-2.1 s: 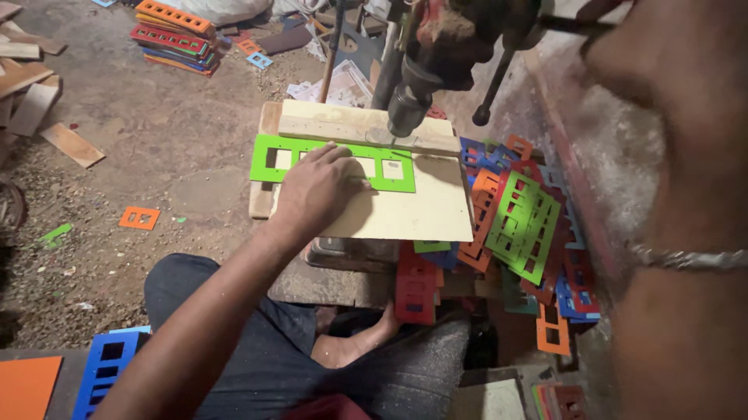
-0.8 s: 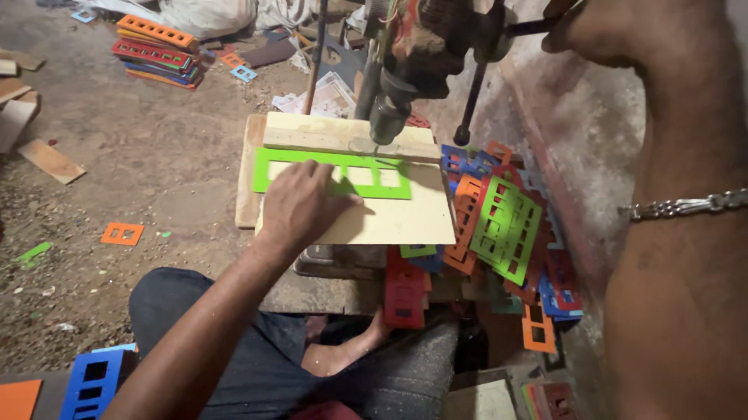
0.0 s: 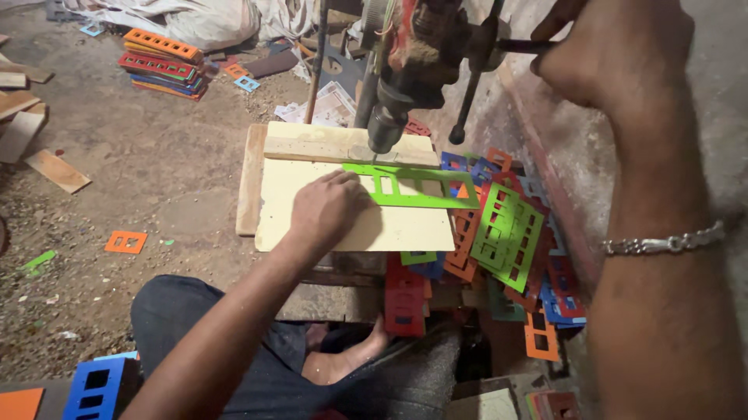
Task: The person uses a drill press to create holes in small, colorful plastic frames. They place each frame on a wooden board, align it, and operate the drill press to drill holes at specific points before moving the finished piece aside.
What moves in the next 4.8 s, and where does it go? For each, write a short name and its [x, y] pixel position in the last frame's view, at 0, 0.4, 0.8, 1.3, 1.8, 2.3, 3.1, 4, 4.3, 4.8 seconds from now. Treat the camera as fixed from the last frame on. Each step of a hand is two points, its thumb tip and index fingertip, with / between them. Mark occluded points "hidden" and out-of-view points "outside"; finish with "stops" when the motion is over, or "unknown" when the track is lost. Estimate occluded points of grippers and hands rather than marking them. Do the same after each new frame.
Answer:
green plastic frame with square windows: [404, 187] [411, 186] [413, 186] [411, 186] [393, 304] [224, 192] [306, 182] [320, 181] [321, 182] [331, 182]
left hand: [367, 199]/[360, 199] [376, 201]/[362, 195] [377, 202]/[363, 196] [379, 209]/[366, 203] [313, 300]/[322, 287] [310, 244]/[324, 207] [358, 202]/[341, 196] [372, 203]/[353, 196] [369, 201]/[353, 196] [365, 229]/[364, 217]
right hand: [558, 63]/[550, 40] [541, 104]/[538, 103] [515, 113]/[513, 101] [547, 66]/[561, 32] [545, 55]/[544, 25] [551, 57]/[535, 32] [554, 43]/[556, 16] [510, 115]/[512, 112] [511, 117]/[509, 95] [558, 50]/[566, 24]

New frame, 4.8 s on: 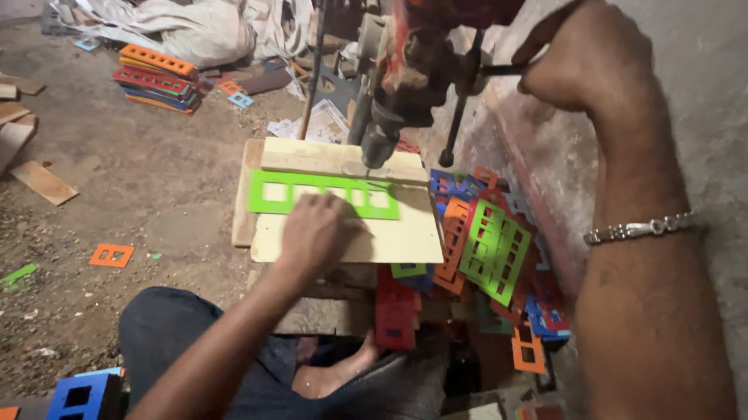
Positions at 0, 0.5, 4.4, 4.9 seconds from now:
green plastic frame with square windows: [324, 196] [376, 200] hidden hidden
blue plastic frame with square windows: [76, 404] [76, 404] [76, 404] outside
left hand: [356, 241]/[356, 230] [331, 215]/[336, 214] [212, 318]/[219, 299] outside/[54, 408]

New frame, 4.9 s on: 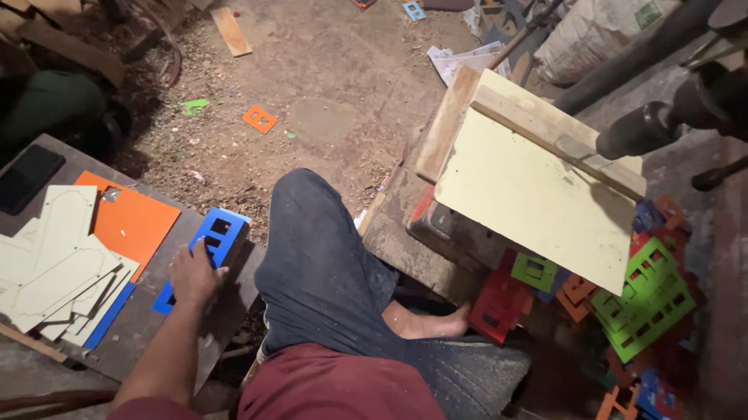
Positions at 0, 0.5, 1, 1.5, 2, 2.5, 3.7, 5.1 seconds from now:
blue plastic frame with square windows: [200, 262] [317, 136] [509, 157] [512, 156] [512, 157] [529, 171] [601, 206] [421, 254]
left hand: [235, 262]/[200, 225] [314, 184]/[302, 126] [512, 191]/[505, 164] [519, 192]/[508, 168] [516, 191]/[508, 166] [525, 217]/[525, 202] [541, 205]/[523, 184] [391, 228]/[405, 222]

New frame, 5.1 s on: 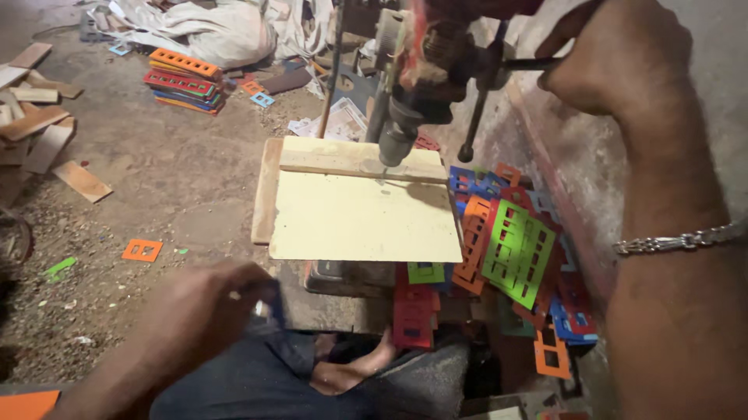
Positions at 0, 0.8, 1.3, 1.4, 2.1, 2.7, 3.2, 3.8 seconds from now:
blue plastic frame with square windows: [276, 309] [290, 208] [329, 193] [332, 192] [331, 193] [389, 197] [414, 199] [424, 199]
left hand: [261, 297]/[274, 285] [336, 226]/[332, 217] [373, 213]/[362, 205] [373, 214]/[362, 205] [374, 214]/[361, 201] [421, 238]/[401, 210] [378, 214]/[366, 207] [390, 216]/[373, 207]
right hand: [558, 86]/[562, 56] [564, 83]/[552, 62] [545, 94]/[546, 76] [538, 104]/[543, 90] [519, 120]/[517, 110] [540, 77]/[552, 50] [554, 79]/[556, 50] [513, 129]/[512, 114]

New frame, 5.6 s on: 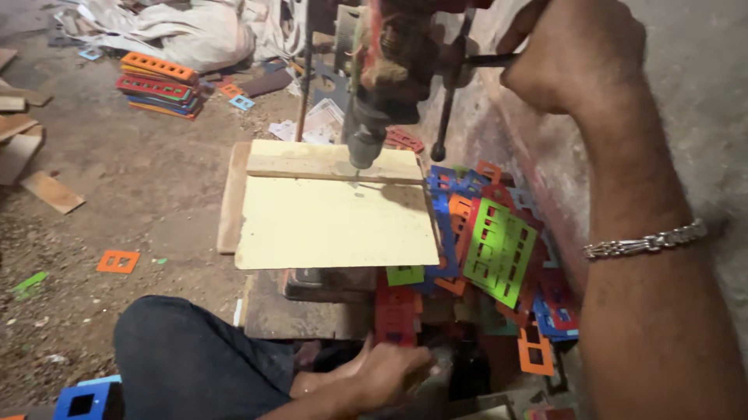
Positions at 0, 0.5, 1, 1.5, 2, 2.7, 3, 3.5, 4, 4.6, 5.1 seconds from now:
blue plastic frame with square windows: [81, 407] [81, 407] [81, 407] outside outside [294, 223] [293, 199] [301, 200] [296, 200] [318, 199] [361, 200]
black drill press feed handle: [462, 62] [470, 63] [477, 63] [491, 64] [486, 66] [460, 59] [456, 57] [458, 59] [453, 60] [454, 58] [458, 62]
right hand: [530, 72]/[515, 51] [523, 78]/[533, 44] [530, 80]/[538, 51] [537, 76]/[542, 53] [529, 85]/[537, 56] [530, 65]/[528, 37] [531, 61]/[532, 58] [496, 107]/[498, 107] [463, 130]/[461, 116] [515, 58]/[526, 39] [527, 63]/[535, 43]

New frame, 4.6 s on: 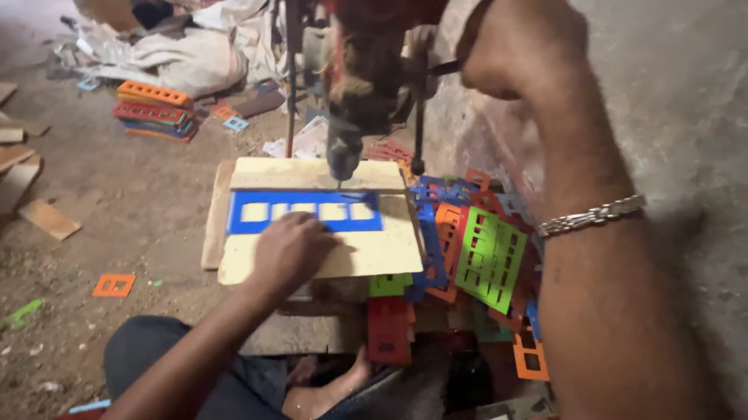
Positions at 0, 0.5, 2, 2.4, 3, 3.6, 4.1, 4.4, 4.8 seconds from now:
blue plastic frame with square windows: [305, 212] [347, 211] [384, 210] [377, 295] [167, 235] [237, 217] [290, 212] stops
left hand: [336, 246]/[329, 240] [308, 231]/[305, 227] [350, 231]/[336, 224] [300, 307]/[314, 288] [257, 271]/[270, 240] [299, 235]/[288, 225] [344, 229]/[325, 220] stops
right hand: [484, 68]/[494, 50] [495, 72]/[502, 53] [479, 88]/[489, 79] [482, 72]/[473, 60] [482, 73]/[467, 65] [495, 74]/[476, 62] [491, 101]/[489, 83] [475, 125]/[471, 112] [458, 134]/[460, 129]

